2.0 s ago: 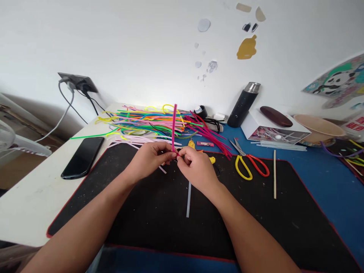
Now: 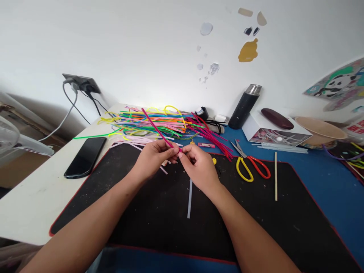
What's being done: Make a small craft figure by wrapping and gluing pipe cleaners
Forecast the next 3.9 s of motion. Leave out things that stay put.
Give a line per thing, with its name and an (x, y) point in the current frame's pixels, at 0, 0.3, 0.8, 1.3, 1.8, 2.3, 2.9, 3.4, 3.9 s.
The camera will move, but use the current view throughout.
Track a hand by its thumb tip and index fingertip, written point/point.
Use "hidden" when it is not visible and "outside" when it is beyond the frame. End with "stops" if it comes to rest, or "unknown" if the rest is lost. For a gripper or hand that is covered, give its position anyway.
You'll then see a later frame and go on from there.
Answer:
magenta pipe cleaner: (160, 134) (160, 136) (160, 136) (166, 135) (162, 136) (162, 137) (160, 137) (161, 142) (160, 137)
left hand: (183, 149)/(178, 150) (184, 153)/(179, 152) (182, 149)/(179, 154) (179, 151)/(177, 155) (181, 158)/(179, 157) (181, 157)/(178, 157) (183, 155)/(178, 156) (184, 152)/(179, 156) (181, 152)/(175, 155)

